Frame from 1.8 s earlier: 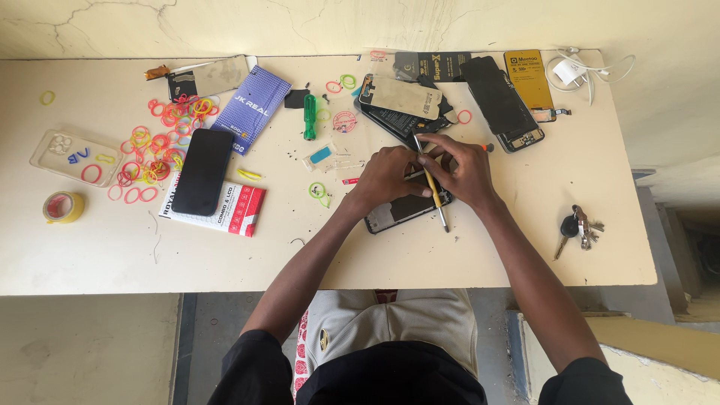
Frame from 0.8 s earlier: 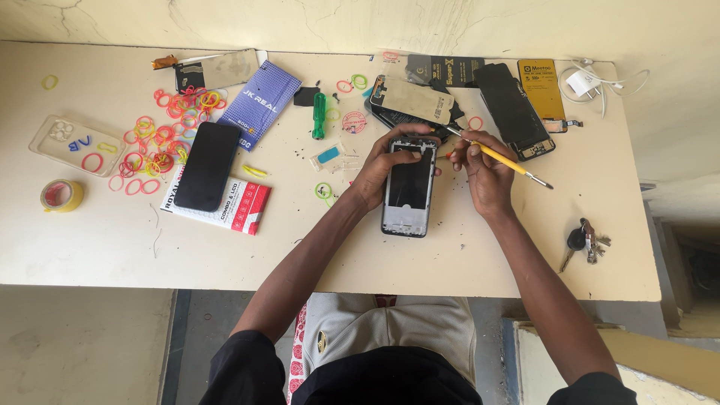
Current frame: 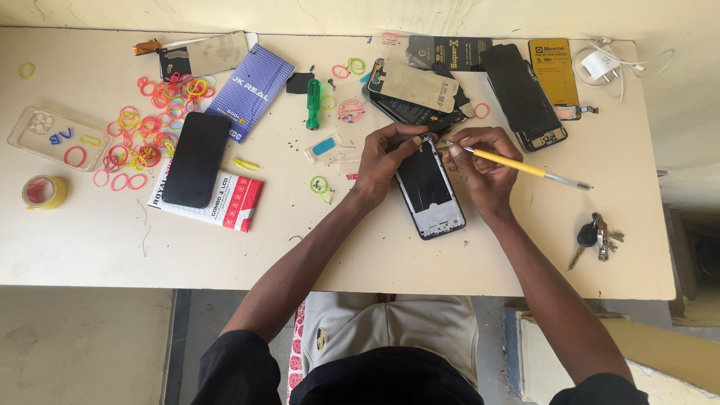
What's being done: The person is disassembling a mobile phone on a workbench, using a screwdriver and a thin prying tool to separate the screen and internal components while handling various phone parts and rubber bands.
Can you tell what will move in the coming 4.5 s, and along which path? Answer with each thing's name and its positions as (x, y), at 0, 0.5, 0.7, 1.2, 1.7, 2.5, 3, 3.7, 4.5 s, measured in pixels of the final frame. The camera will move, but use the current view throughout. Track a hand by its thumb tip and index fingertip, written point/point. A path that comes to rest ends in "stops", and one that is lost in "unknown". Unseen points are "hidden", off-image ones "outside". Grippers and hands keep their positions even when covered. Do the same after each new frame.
black phone frame with exposed silver interior: (429, 188) (432, 196) (430, 193) (429, 194) (432, 200) (429, 202) (427, 202) (436, 207) (431, 211)
yellow-handled brush and prying tool: (518, 165) (466, 189) (462, 186) (466, 187) (472, 190) (470, 187) (459, 188) (465, 177) (452, 185)
left hand: (418, 142)/(426, 133) (422, 146)/(422, 141) (420, 146)/(425, 136) (418, 149)/(425, 140) (425, 150)/(422, 148) (423, 147)/(420, 149) (415, 153)/(423, 144) (425, 157)/(422, 155) (426, 160)/(423, 158)
right hand: (454, 150)/(465, 143) (431, 162)/(437, 141) (432, 156)/(440, 138) (433, 156)/(435, 135) (433, 157)/(432, 139) (430, 160)/(429, 142) (431, 158)/(433, 140) (433, 153)/(434, 144) (439, 165)/(441, 154)

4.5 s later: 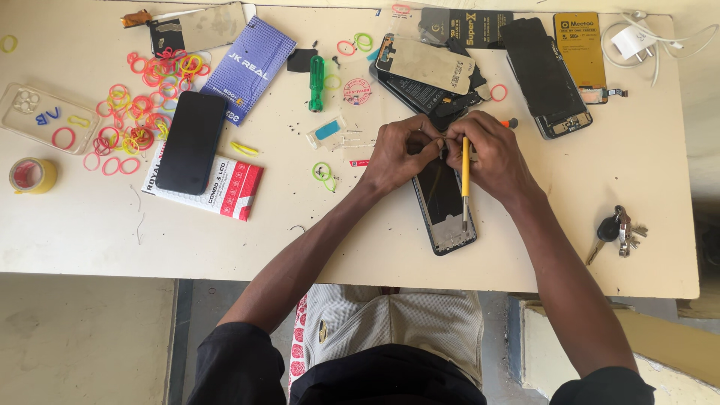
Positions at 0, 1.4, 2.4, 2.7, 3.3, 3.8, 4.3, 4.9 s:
black phone frame with exposed silver interior: (442, 199) (442, 197) (442, 192) (442, 192) (440, 191) (439, 188) (447, 175) (449, 185)
yellow-handled brush and prying tool: (466, 171) (485, 168) (508, 163) (514, 163) (529, 167) (531, 168) (487, 161) (479, 157)
left hand: (439, 144)/(435, 141) (438, 141)/(429, 143) (437, 137)/(429, 139) (435, 138)/(427, 139) (433, 139)/(427, 140) (431, 133)/(430, 131) (432, 124)/(435, 121) (431, 130)/(431, 131)
right hand: (452, 149)/(456, 137) (455, 133)/(466, 131) (474, 126)/(483, 123) (480, 127)/(487, 123) (497, 123)/(504, 126) (515, 119)/(509, 134) (451, 138)/(452, 131) (442, 138)/(443, 137)

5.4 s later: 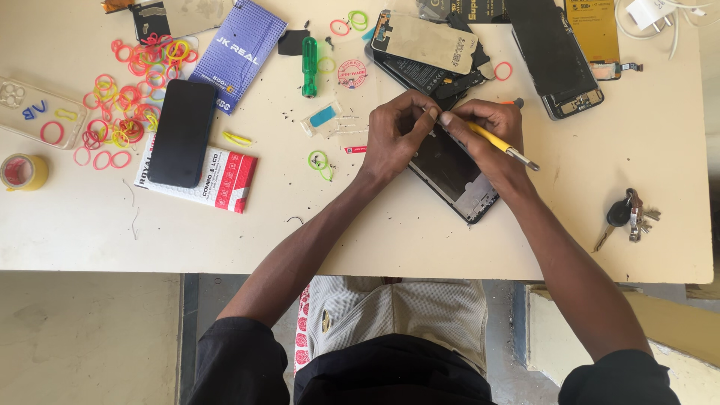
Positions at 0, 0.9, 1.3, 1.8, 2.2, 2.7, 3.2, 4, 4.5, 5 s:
yellow-handled brush and prying tool: (491, 137) (483, 140) (476, 147) (476, 149) (491, 147) (474, 156) (466, 175) (472, 171) (483, 160) (491, 165)
left hand: (432, 113)/(433, 117) (431, 114)/(432, 119) (429, 112)/(432, 118) (428, 111)/(430, 118) (427, 111)/(431, 116) (436, 122)/(432, 120) (438, 126)/(435, 123) (438, 124)/(433, 123) (438, 122)/(433, 121) (430, 121)/(432, 120)
right hand: (445, 121)/(445, 122) (447, 129)/(445, 125) (443, 124)/(447, 121) (442, 122)/(443, 119) (455, 123)/(445, 120) (447, 135)/(449, 122) (461, 137)/(457, 121) (453, 135)/(455, 129) (453, 122)/(459, 126) (460, 122)/(462, 124)

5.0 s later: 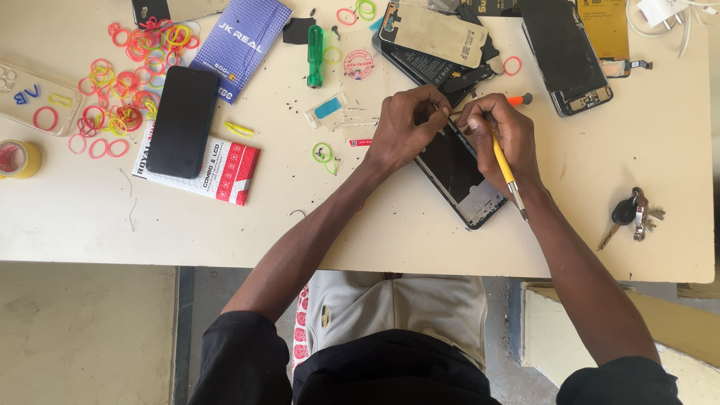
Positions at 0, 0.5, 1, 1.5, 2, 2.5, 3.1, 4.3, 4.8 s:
black phone frame with exposed silver interior: (459, 175) (462, 176) (460, 173) (459, 172) (460, 170) (459, 168) (458, 157) (453, 151) (467, 113)
yellow-handled brush and prying tool: (502, 160) (508, 161) (531, 156) (558, 153) (596, 135) (510, 139) (492, 144) (503, 131) (569, 109)
left hand: (440, 114)/(441, 113) (444, 111)/(443, 111) (443, 113)/(442, 114) (443, 111)/(441, 112) (442, 112)/(441, 112) (449, 108)/(441, 112) (446, 107)/(436, 104) (432, 107)/(433, 105) (415, 90)/(421, 90)
right hand: (471, 116)/(473, 117) (476, 114)/(474, 116) (494, 107)/(491, 110) (521, 96)/(512, 107) (561, 86)/(546, 102) (474, 113)/(479, 112) (454, 120)/(458, 112) (453, 128)/(447, 113) (534, 63)/(516, 69)

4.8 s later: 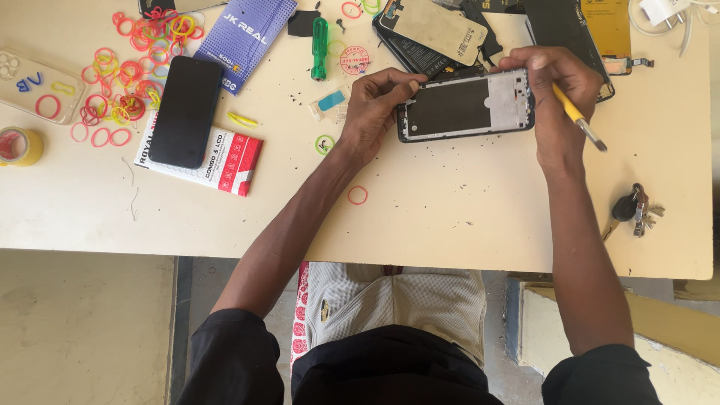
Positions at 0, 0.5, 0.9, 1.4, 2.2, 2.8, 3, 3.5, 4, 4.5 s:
black phone frame with exposed silver interior: (466, 107) (476, 141) (457, 133) (427, 84) (421, 75) (423, 77) stops
yellow-handled brush and prying tool: (567, 104) (574, 102) (572, 97) (507, 143) (492, 170) (484, 171) (482, 168) (488, 167) (486, 168) (491, 173)
left hand: (414, 84)/(420, 84) (444, 121)/(437, 124) (426, 147)/(445, 113) (422, 114)/(406, 57) (415, 109)/(407, 68) (417, 112)/(411, 73) (417, 111)/(411, 72) (420, 129)/(406, 64) (420, 128)/(407, 61) (424, 133)/(411, 66)
right hand: (533, 57)/(515, 63) (505, 95)/(493, 91) (571, 53)/(554, 53) (462, 116)/(462, 111) (445, 142)/(453, 138) (438, 146)/(446, 143) (438, 144)/(445, 141) (440, 144)/(446, 139) (440, 146)/(448, 142) (442, 149)/(451, 147)

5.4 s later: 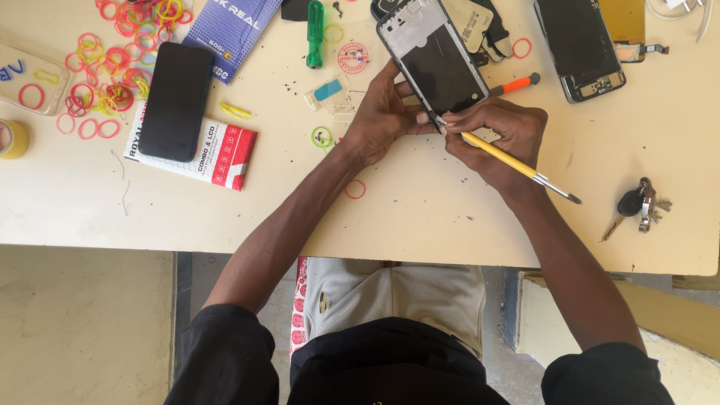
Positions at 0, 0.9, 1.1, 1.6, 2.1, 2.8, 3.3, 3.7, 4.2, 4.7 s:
black phone frame with exposed silver interior: (433, 61) (437, 61) (438, 61) (435, 62) (434, 62) (435, 64) (485, 80) (502, 97) (495, 106) (499, 106)
yellow-handled brush and prying tool: (503, 156) (497, 154) (503, 153) (502, 154) (504, 158) (506, 157) (537, 123) (574, 116) (562, 125) (565, 125)
left hand: (428, 118)/(421, 51) (432, 111)/(431, 60) (432, 111)/(433, 60) (430, 112)/(433, 64) (427, 112)/(432, 62) (427, 114)/(431, 58) (435, 104)/(446, 73) (434, 106)/(448, 93) (445, 99)/(441, 102) (442, 106)/(441, 102)
right hand: (447, 129)/(454, 124) (447, 124)/(452, 121) (447, 126)/(455, 123) (445, 127)/(454, 124) (448, 133)/(455, 130) (500, 84)/(498, 73) (477, 92)/(502, 68) (524, 68)/(567, 32) (510, 77)/(539, 44) (514, 79)/(545, 41)

